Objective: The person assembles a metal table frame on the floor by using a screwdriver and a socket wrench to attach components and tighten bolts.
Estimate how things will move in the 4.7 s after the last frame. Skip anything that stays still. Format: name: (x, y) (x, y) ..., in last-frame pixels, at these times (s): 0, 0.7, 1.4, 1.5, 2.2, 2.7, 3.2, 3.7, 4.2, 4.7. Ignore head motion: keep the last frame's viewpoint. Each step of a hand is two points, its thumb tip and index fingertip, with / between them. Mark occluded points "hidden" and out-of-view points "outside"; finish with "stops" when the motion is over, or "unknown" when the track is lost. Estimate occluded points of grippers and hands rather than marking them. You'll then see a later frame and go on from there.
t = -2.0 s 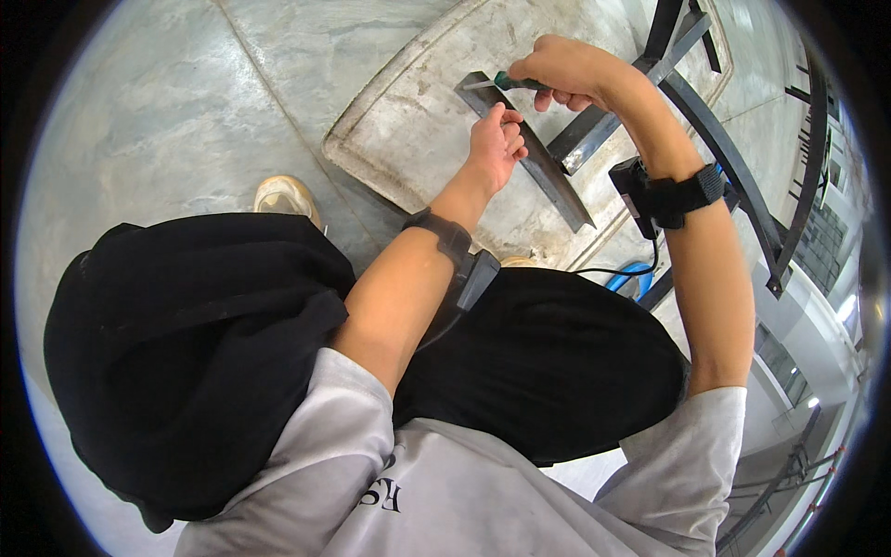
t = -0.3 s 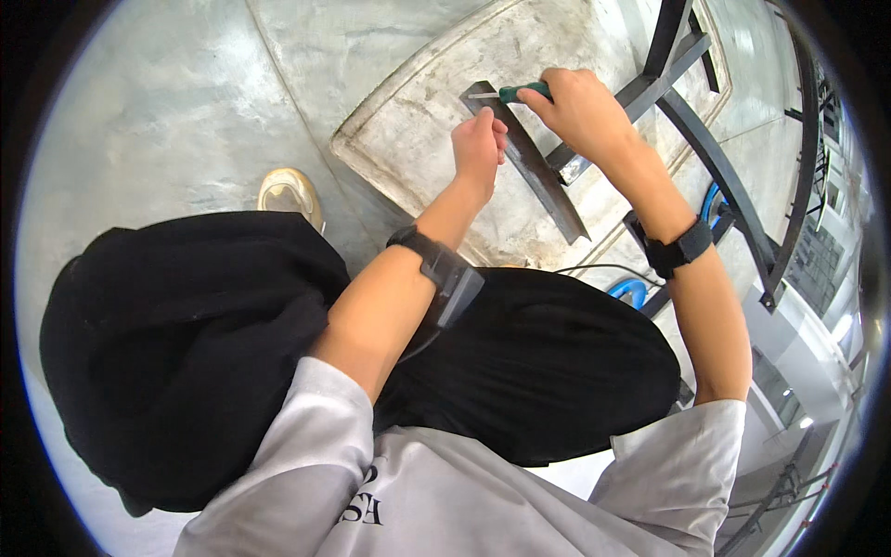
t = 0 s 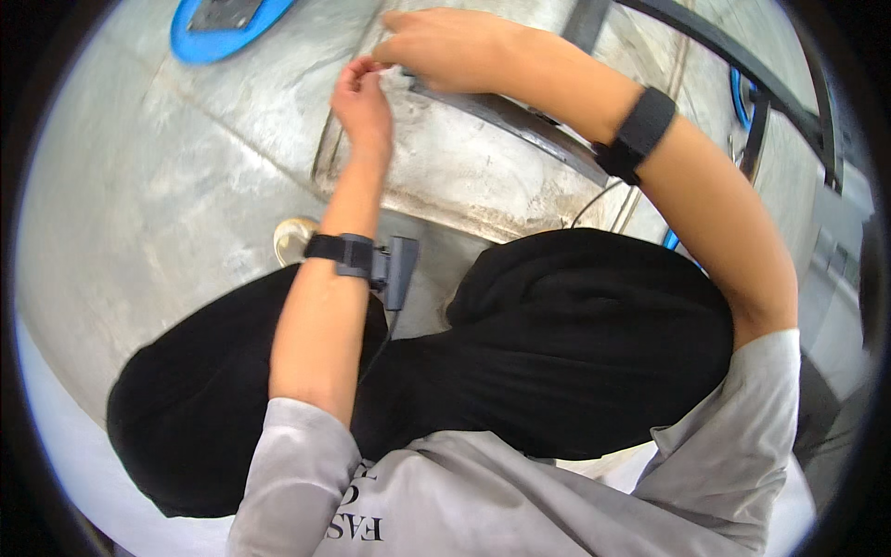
green-handled screwdriver: (442, 63) (434, 62) (435, 58) (435, 58) (436, 55) (441, 50) (440, 44) (435, 36) (448, 45) (472, 55)
left hand: (393, 75)/(395, 68) (418, 58)/(418, 48) (439, 69)/(433, 53) (445, 73)/(441, 56) (436, 61)/(441, 39) (444, 69)/(446, 48) (444, 69)/(442, 51) (438, 70)/(434, 50) (436, 68)/(439, 49) (403, 71)/(408, 60)
right hand: (429, 69)/(415, 58) (417, 44)/(429, 35) (420, 40)/(416, 31) (426, 44)/(426, 35) (437, 41)/(444, 37) (452, 52)/(454, 37) (443, 48)/(444, 34) (436, 40)/(445, 28) (461, 35)/(472, 24) (490, 47)/(508, 38)

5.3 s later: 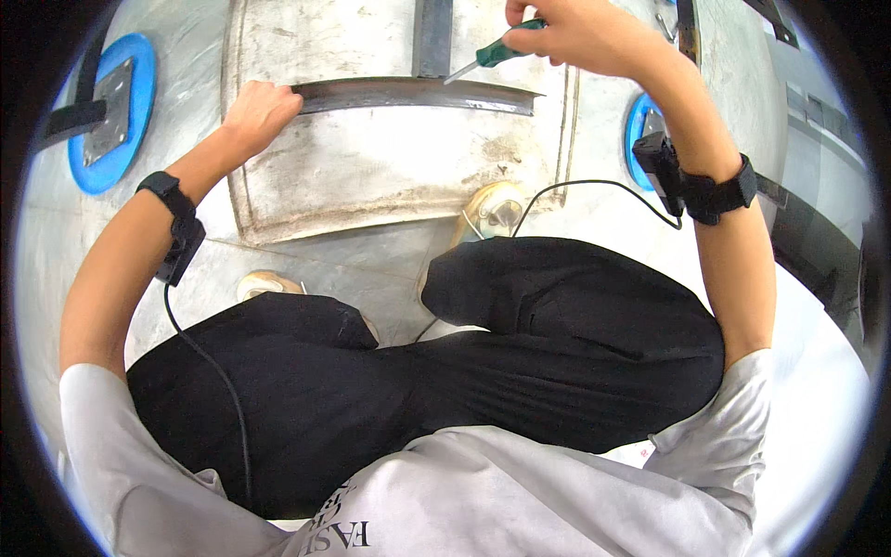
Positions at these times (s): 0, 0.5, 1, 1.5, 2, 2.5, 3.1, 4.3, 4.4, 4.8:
green-handled screwdriver: (494, 53) (548, 68) (550, 68) (547, 67) (533, 69) (521, 72) (496, 69) (605, 385) (600, 409) (550, 466)
left hand: (284, 109)/(279, 112) (276, 115)/(276, 106) (280, 115)/(281, 105) (286, 109)/(273, 108) (408, 146)/(398, 137) (373, 175)/(351, 175) (338, 150)/(321, 153) unknown
right hand: (519, 38)/(531, 24) (576, 58)/(585, 57) (573, 62)/(582, 61) (573, 63)/(583, 62) (566, 68)/(576, 61) (548, 76)/(562, 70) (522, 53)/(535, 46) (698, 466)/(694, 451) (684, 497)/(676, 486) (597, 540)/(585, 552)

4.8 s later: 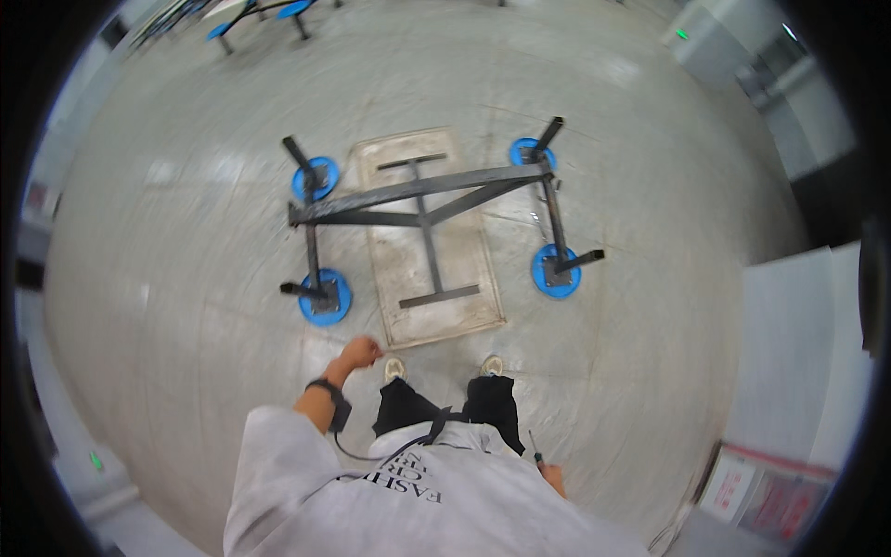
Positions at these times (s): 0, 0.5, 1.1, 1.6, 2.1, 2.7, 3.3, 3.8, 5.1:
green-handled screwdriver: (537, 457) (564, 368) (574, 437) (603, 416) (622, 278) (611, 121) (564, 198) (564, 198) hidden
left hand: (384, 354)/(376, 361) (326, 426)/(324, 423) (499, 376)/(506, 371) (499, 277)/(491, 277) (656, 207)/(652, 210) (608, 121)/(607, 124) (567, 195)/(560, 197) (582, 98)/(586, 103) (379, 60)/(370, 64)
right hand: (539, 461)/(537, 473) (564, 382)/(568, 387) (588, 451)/(597, 450) (629, 416)/(629, 420) (693, 289)/(694, 295) (620, 102)/(610, 100) (621, 97)/(622, 100) (593, 47)/(592, 51) outside

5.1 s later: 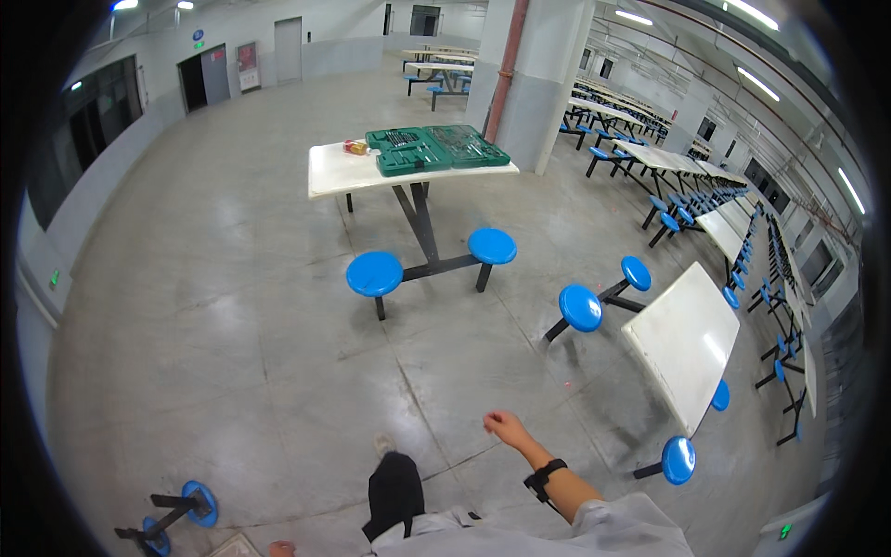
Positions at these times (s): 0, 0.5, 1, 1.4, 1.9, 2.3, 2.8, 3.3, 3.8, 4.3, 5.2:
left hand: (299, 553)/(293, 543) (374, 304)/(375, 302) (400, 244)/(400, 241) (414, 188)/(413, 177) (412, 195)/(406, 179) (412, 189)/(408, 173) (410, 188)/(405, 174) (415, 188)/(408, 174) (436, 186)/(420, 185) (420, 334)/(421, 339) (384, 482)/(398, 478)
right hand: (487, 421)/(487, 427) (526, 442)/(528, 444) (497, 241)/(498, 246) (484, 194)/(485, 197) (469, 166)/(469, 167) (498, 168)/(499, 166) (482, 169)/(480, 165) (451, 162)/(449, 161) (429, 177)/(431, 179) (400, 278)/(400, 281) (238, 401)/(240, 399)

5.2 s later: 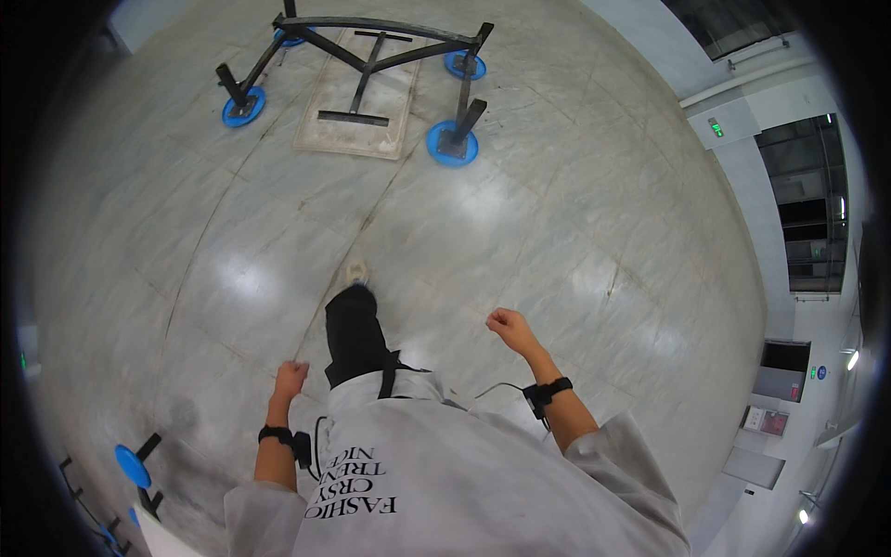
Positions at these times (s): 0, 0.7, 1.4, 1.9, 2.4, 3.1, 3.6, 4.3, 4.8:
left hand: (310, 368)/(304, 378) (421, 179)/(420, 183) (249, 231)/(259, 227) (153, 279)/(160, 276) (97, 178)/(99, 181) (159, 19)/(156, 19) outside (262, 19)/(266, 21) (249, 22)/(257, 21)
right hand: (490, 325)/(491, 326) (553, 281)/(550, 286) (362, 127)/(362, 132) (254, 115)/(263, 117) (184, 95)/(189, 98) (174, 11)/(175, 14) (171, 53)/(170, 58) (235, 73)/(242, 71) (231, 40)/(244, 34)

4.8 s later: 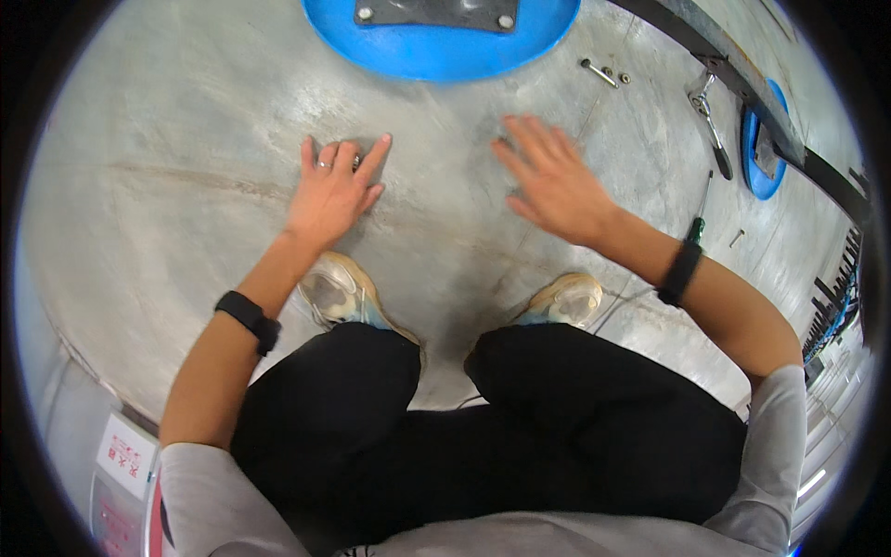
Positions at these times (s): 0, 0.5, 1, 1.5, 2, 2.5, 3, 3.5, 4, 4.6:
ratchet wrench with black grip: (714, 136) (714, 136) (714, 136) (714, 138) (706, 132) (663, 278) (709, 302) (766, 244) (848, 368) hidden
small chrome socket: (355, 160) (360, 197) (462, 196) hidden hidden hidden hidden hidden hidden hidden
small chrome socket: (710, 75) (710, 75) (710, 75) (694, 87) (678, 100) (606, 235) (599, 315) (477, 155) (854, 218) (854, 218)
left hand: (366, 181)/(382, 131) (400, 211)/(410, 183) (502, 165)/(522, 173) (249, 176)/(263, 173) (332, 148)/(335, 118) (556, 214)/(526, 177) (539, 238)/(502, 202) (436, 158)/(410, 152) (512, 195)/(505, 130) unknown
right hand: (520, 194)/(499, 143) (546, 225)/(518, 190) (614, 167)/(591, 138) (667, 90)/(693, 84) (684, 133)/(687, 114) (599, 212)/(579, 195) (614, 246)/(586, 213) (753, 196)/(744, 183) (811, 326)/(804, 302) unknown

